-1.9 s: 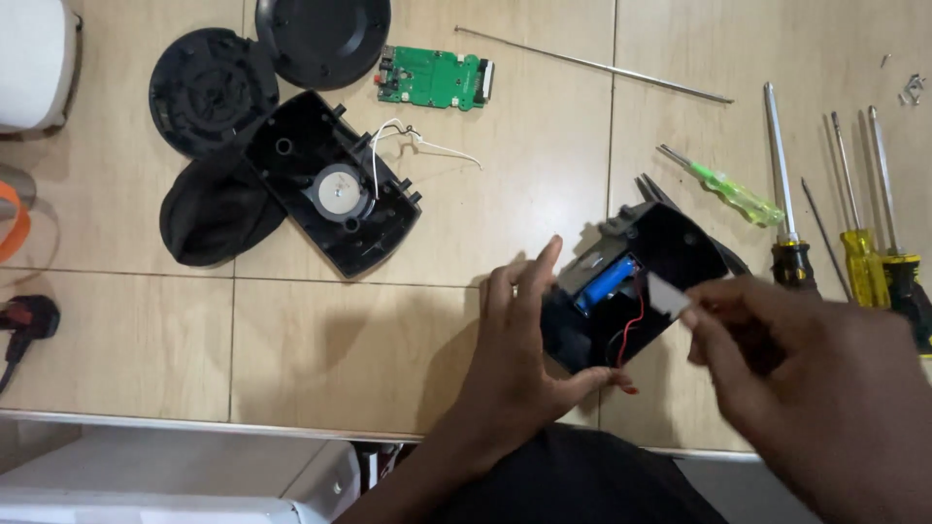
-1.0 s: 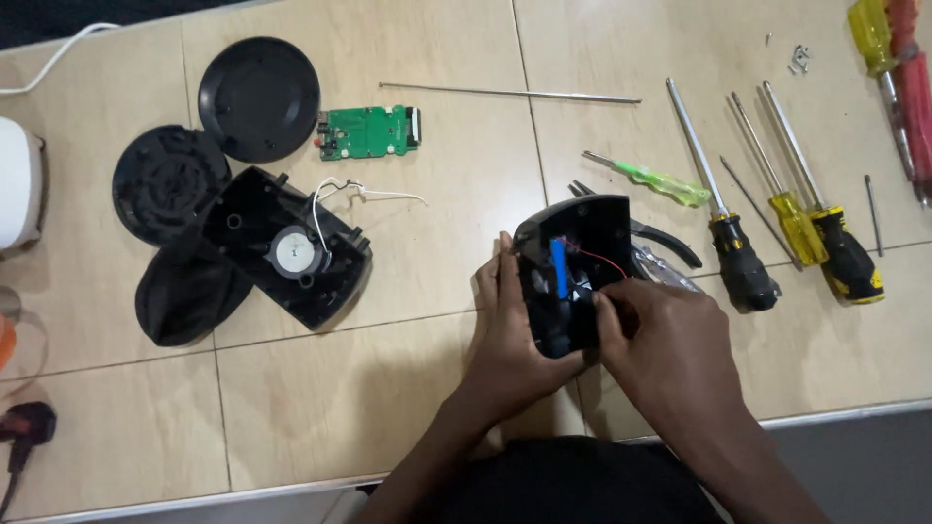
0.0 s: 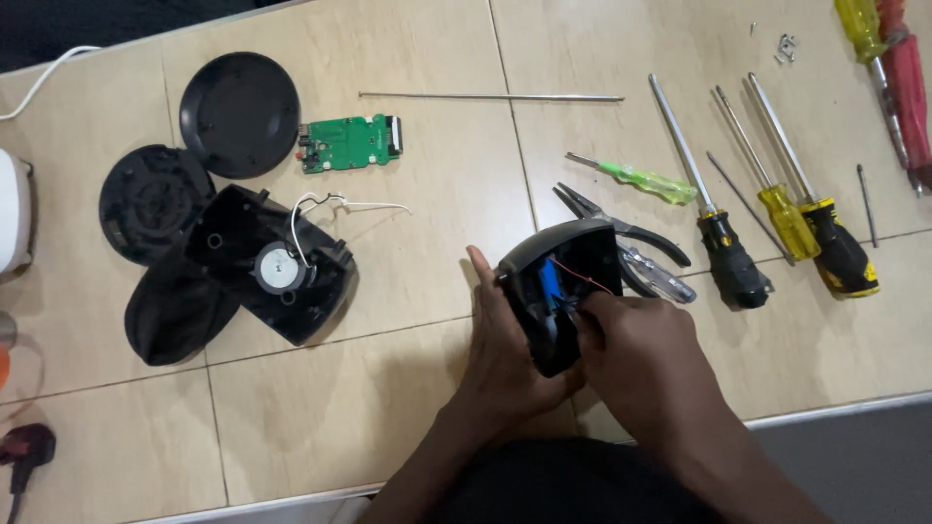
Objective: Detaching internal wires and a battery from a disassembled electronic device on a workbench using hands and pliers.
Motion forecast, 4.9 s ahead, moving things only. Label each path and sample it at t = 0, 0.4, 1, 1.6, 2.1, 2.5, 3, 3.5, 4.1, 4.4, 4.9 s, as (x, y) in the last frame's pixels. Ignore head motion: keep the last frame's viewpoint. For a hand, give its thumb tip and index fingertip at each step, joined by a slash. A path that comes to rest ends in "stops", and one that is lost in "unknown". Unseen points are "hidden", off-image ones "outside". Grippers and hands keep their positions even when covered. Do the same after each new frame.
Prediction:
left hand: (595, 363)/(471, 263) (602, 367)/(472, 263) (596, 358)/(473, 262) (594, 353)/(473, 261) (597, 360)/(477, 261) (590, 358)/(481, 264) (572, 349)/(490, 268) (578, 347)/(478, 268) (562, 354)/(546, 336) (582, 347)/(485, 280) (574, 346)/(479, 273)
right hand: (585, 324)/(601, 336) (596, 346)/(596, 343) (585, 345)/(594, 341) (587, 333)/(594, 337) (591, 348)/(587, 338) (578, 336)/(586, 344) (556, 321)/(584, 345) (555, 313)/(562, 311) (560, 338)/(582, 351) (571, 349)/(576, 347) (564, 342)/(579, 349)

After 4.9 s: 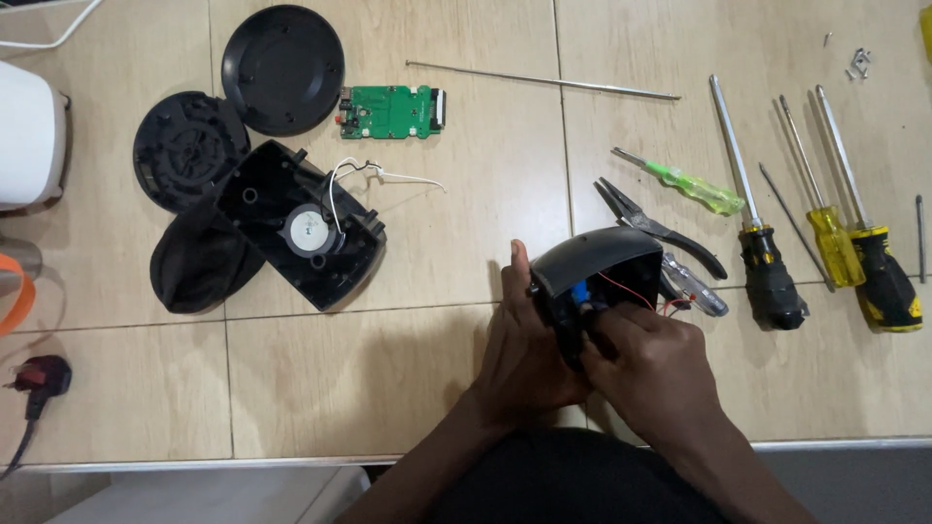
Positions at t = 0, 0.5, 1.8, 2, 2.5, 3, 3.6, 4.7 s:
black plastic casing with blue battery and red wire: (594, 291) (590, 285) (585, 281) (584, 279) (589, 286) (598, 288) (585, 288) (563, 284)
left hand: (603, 343)/(516, 258) (609, 344)/(514, 251) (611, 347)/(516, 249) (597, 331)/(515, 243) (610, 345)/(531, 254) (599, 331)/(520, 247) (577, 314)/(534, 244) (557, 310)/(520, 248)
right hand: (591, 338)/(607, 347) (591, 329)/(596, 330) (598, 324)/(590, 308) (602, 335)/(586, 309) (610, 345)/(612, 354) (604, 342)/(598, 332) (608, 343)/(607, 357) (604, 327)/(609, 318)

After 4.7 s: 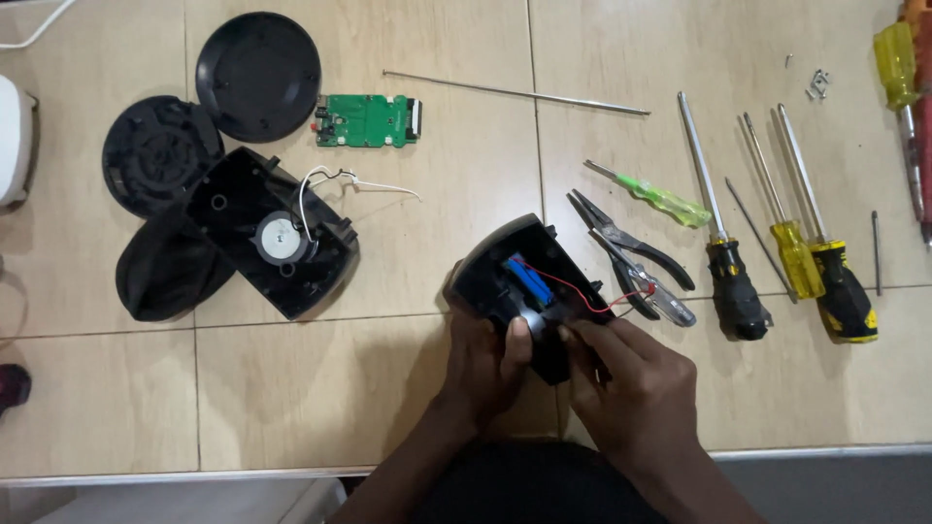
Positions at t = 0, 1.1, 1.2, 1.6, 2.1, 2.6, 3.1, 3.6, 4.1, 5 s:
small flat metal blade: (553, 320) (553, 300) (551, 300) (561, 306) (561, 307) (558, 303) (556, 304) (555, 304) (553, 305) (558, 297)
left hand: (521, 320)/(487, 258) (530, 313)/(481, 254) (530, 314)/(485, 255) (540, 327)/(480, 258) (545, 325)/(486, 256) (546, 327)/(486, 259) (545, 327)/(483, 260) (542, 327)/(475, 260) (543, 328)/(478, 261) (555, 334)/(484, 251)
right hand: (569, 337)/(574, 328) (570, 319)/(566, 305) (568, 323)/(562, 313) (572, 326)/(571, 319) (579, 329)/(571, 314) (573, 327)/(570, 326) (560, 335)/(556, 321) (564, 328)/(576, 343) (573, 322)/(570, 310) (571, 314)/(563, 304)

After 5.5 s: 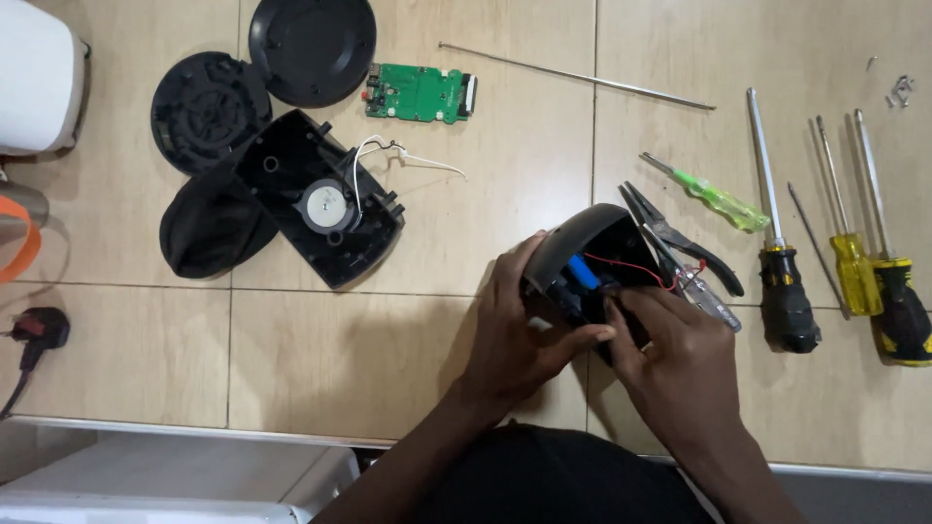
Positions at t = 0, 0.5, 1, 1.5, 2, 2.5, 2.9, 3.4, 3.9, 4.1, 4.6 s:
right hand: (613, 309)/(615, 305) (608, 315)/(610, 299) (616, 329)/(599, 302) (635, 310)/(630, 300) (618, 312)/(616, 296) (622, 309)/(621, 300) (621, 317)/(615, 303) (616, 331)/(599, 304) stops

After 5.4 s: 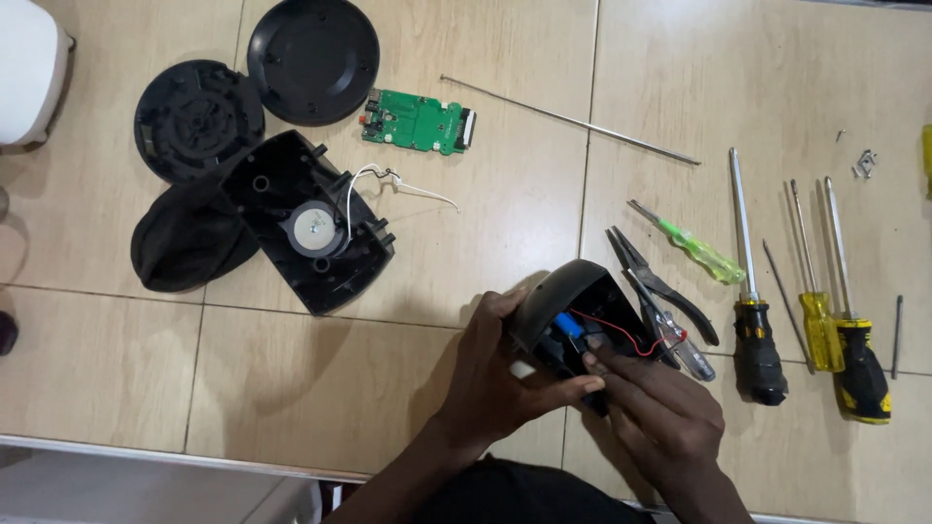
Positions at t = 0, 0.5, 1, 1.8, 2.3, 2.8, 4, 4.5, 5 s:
black plastic casing with blue battery and red wire: (578, 332) (576, 330) (579, 331) (579, 331) (579, 333) (576, 336) (579, 336) (587, 347) (595, 358)
left hand: (596, 384)/(531, 296) (596, 381)/(532, 287) (596, 385)/(537, 291) (596, 385)/(535, 285) (599, 389)/(536, 295) (595, 392)/(533, 299) (589, 377)/(529, 295) (609, 407)/(534, 287) (607, 421)/(553, 292)
right hand: (610, 381)/(591, 367) (612, 377)/(599, 370) (609, 363)/(605, 351) (600, 359)/(597, 350) (608, 359)/(601, 355) (611, 366)/(595, 358) (624, 371)/(615, 358) (627, 372)/(623, 355) (635, 361)/(627, 354)

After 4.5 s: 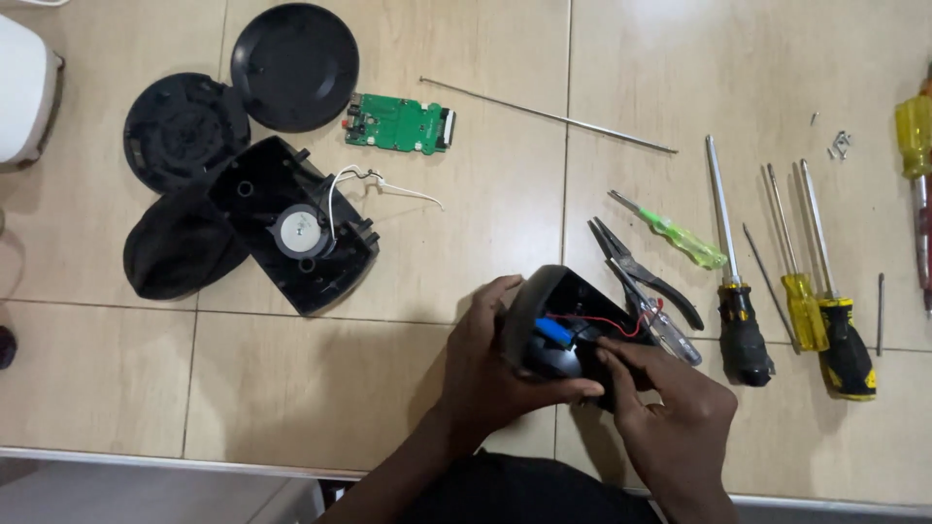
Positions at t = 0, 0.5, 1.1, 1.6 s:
black plastic casing with blue battery and red wire: (568, 333) (576, 344) (564, 353) (565, 346)

